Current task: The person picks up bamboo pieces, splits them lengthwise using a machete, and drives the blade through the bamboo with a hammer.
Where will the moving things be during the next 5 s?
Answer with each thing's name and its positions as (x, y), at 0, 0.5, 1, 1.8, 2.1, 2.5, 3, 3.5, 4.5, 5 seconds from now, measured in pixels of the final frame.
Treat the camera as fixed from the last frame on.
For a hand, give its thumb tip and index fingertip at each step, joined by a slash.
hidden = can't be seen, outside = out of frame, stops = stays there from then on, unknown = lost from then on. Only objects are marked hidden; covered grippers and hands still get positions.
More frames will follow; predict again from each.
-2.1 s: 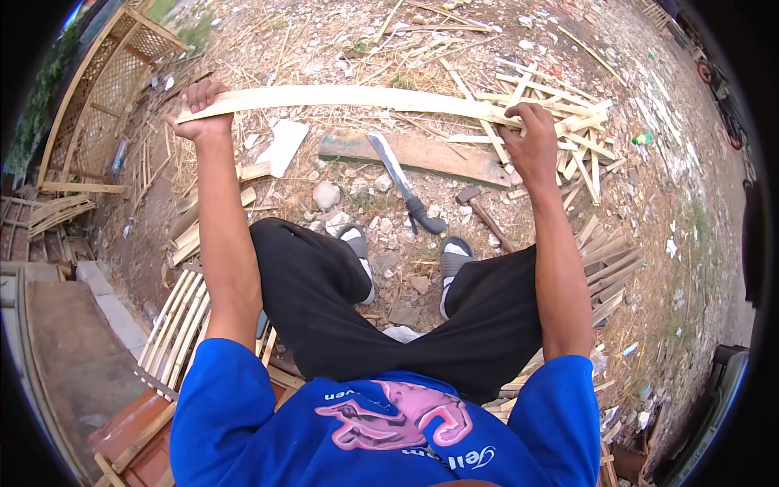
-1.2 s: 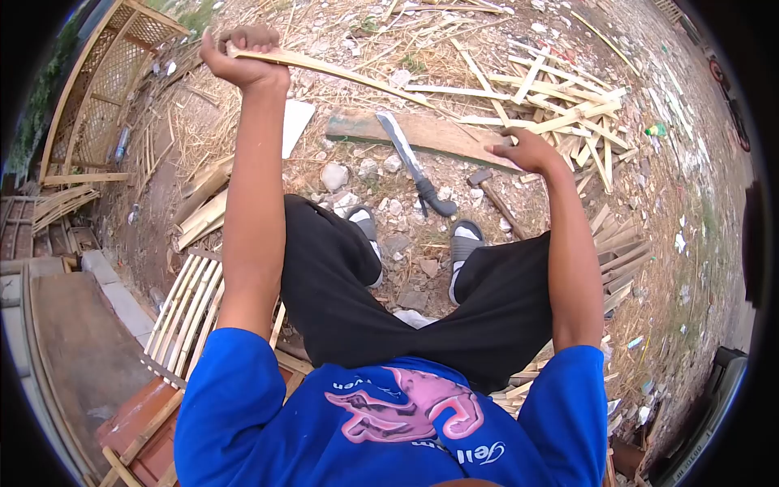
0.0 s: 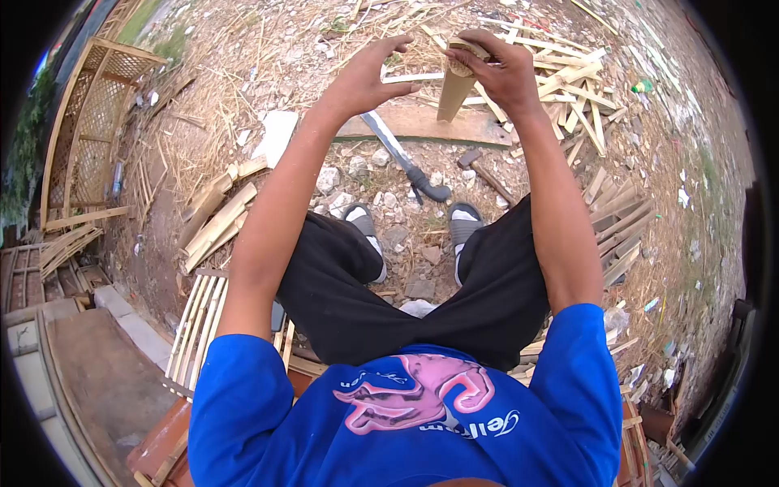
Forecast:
wide split bamboo piece: (456, 82) (433, 89) (389, 79) (341, 45) (344, 60) (384, 62) (389, 69) stops
machete with black handle: (399, 155) (399, 155) (399, 155) (414, 132) (507, 45) (420, 49) (414, 59) stops
left hand: (416, 84)/(410, 40) (435, 78)/(434, 62) (385, 42)/(379, 28) (343, 24)/(332, 14) (356, 34)/(347, 21) (395, 44)/(388, 31) (402, 48)/(394, 38) stops
right hand: (450, 55)/(457, 36) (442, 48)/(449, 27) (451, 154)/(457, 141) (475, 143)/(478, 130) (538, 121)/(548, 102) (414, 116)/(426, 93) (404, 119)/(414, 99) (403, 120)/(415, 99) (400, 118)/(413, 97) (395, 119)/(411, 98)

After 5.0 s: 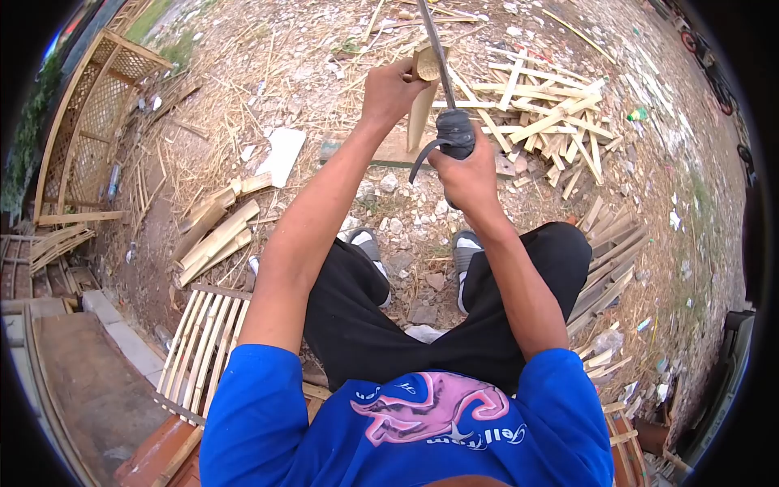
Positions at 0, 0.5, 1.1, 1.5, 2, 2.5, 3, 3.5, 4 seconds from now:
wide split bamboo piece: (422, 101) (430, 75) (432, 37) (414, 40) (442, 26) (453, 33) (443, 34) stops
machete with black handle: (448, 94) (446, 72) (432, 53) (425, 50) (440, 40) (456, 43) (444, 44) stops
left hand: (431, 83)/(425, 65) (414, 69)/(404, 62) (451, 78)/(437, 91) (450, 70)/(437, 82) (457, 53)/(445, 70) (471, 63)/(456, 79) (460, 65)/(443, 79) (462, 69)/(445, 81) (455, 63)/(439, 81)
right hand: (430, 150)/(443, 131) (422, 123)/(440, 109) (413, 104)/(417, 94) (457, 83)/(454, 73) (439, 35)/(449, 30) (443, 42)/(454, 40) (435, 42)/(450, 42) stops

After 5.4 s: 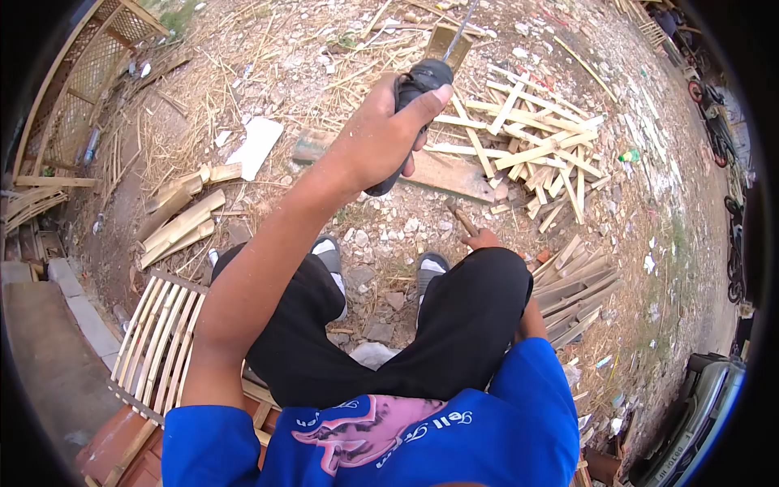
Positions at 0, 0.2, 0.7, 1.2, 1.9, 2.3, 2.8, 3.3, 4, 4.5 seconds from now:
wide split bamboo piece: (447, 51) (443, 49) (432, 48) (434, 48) (425, 43) (433, 46) (389, 96) (448, 51) stops
machete with black handle: (442, 63) (440, 63) (434, 64) (437, 63) (429, 56) (431, 55) (379, 34) (438, 60) stops
hammer with wooden handle: (469, 225) (505, 184) (524, 59) (520, 47) (581, 18) (567, 32) (523, 101) (531, 56) (538, 63) (579, 16)
left hand: (448, 93)/(427, 105) (448, 96)/(425, 106) (442, 98)/(419, 106) (444, 99)/(421, 105) (436, 87)/(414, 99) (442, 84)/(418, 99) (391, 53)/(381, 77) (446, 85)/(421, 101) (447, 88)/(421, 105) (441, 89)/(416, 104)
right hand: (463, 238)/(478, 235) (500, 204)/(508, 207) (531, 85)/(538, 109) (529, 67)/(530, 95) (572, 49)/(570, 90) (560, 49)/(559, 87) (523, 111)/(526, 134) (527, 61)/(534, 95) (536, 72)/(540, 108) (572, 24)/(566, 58)

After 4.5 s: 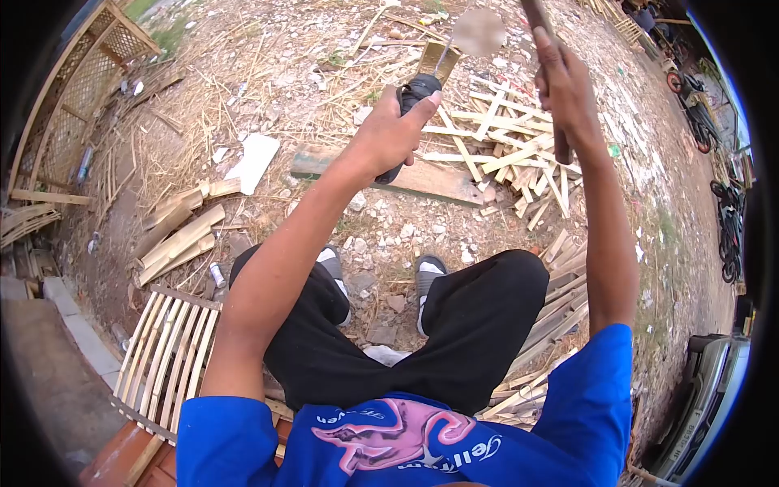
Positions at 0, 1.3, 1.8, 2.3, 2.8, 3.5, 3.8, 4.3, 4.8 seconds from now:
wide split bamboo piece: (438, 66) (435, 68) (444, 72) (441, 75) (432, 76) (416, 71) (419, 76) (426, 110) (374, 138)
machete with black handle: (431, 75) (426, 82) (431, 90) (427, 96) (420, 100) (411, 99) (424, 107) (450, 115) (395, 143)
hammer with wooden handle: (543, 37) (501, 66) (495, 69) (486, 82) (523, 33) (481, 217) (457, 247) stops
left hand: (439, 98)/(417, 112) (436, 101)/(412, 117) (438, 106)/(416, 121) (434, 111)/(412, 125) (427, 116)/(405, 127) (419, 111)/(403, 131) (397, 110)/(423, 136) (406, 95)/(382, 66) (385, 91)/(370, 71)
right hand: (541, 39)/(538, 66) (507, 76)/(512, 103) (489, 75)/(494, 101) (486, 89)/(494, 109) (516, 54)/(503, 74) (486, 224)/(495, 221) (478, 160)/(475, 165) (429, 161)/(435, 162) (417, 200)/(415, 179)

